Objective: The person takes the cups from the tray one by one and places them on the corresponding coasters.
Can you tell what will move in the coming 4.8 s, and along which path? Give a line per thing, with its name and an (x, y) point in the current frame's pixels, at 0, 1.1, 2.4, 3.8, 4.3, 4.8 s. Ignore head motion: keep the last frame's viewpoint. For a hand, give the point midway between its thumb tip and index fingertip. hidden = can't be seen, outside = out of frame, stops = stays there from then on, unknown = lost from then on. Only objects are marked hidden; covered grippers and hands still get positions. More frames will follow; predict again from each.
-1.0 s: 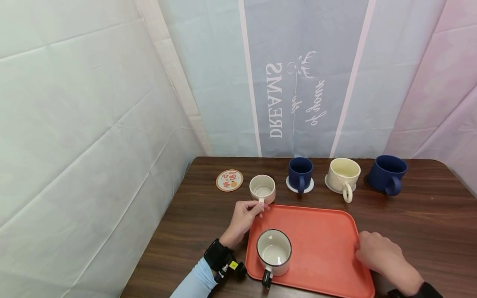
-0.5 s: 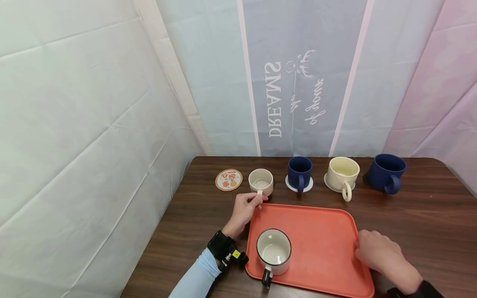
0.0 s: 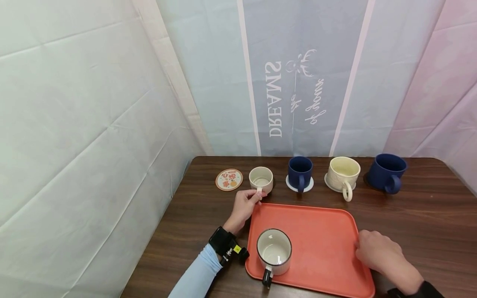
left hand: (268, 195) (269, 186) (265, 187) (269, 285) (276, 288) (277, 290)

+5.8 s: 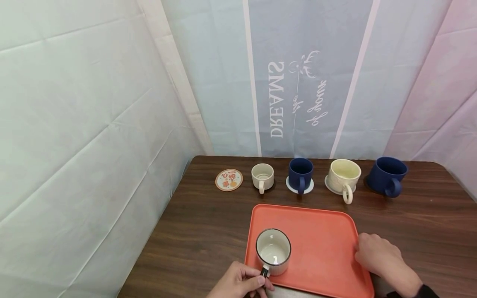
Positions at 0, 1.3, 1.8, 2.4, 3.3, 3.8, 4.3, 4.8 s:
white mug with black rim and handle: (274, 252) (255, 223) (247, 212) (242, 202) (235, 192) (229, 186) (227, 181) (226, 176)
left hand: (273, 288) (257, 252) (250, 238) (245, 225) (239, 210) (233, 203) (229, 196) (229, 189)

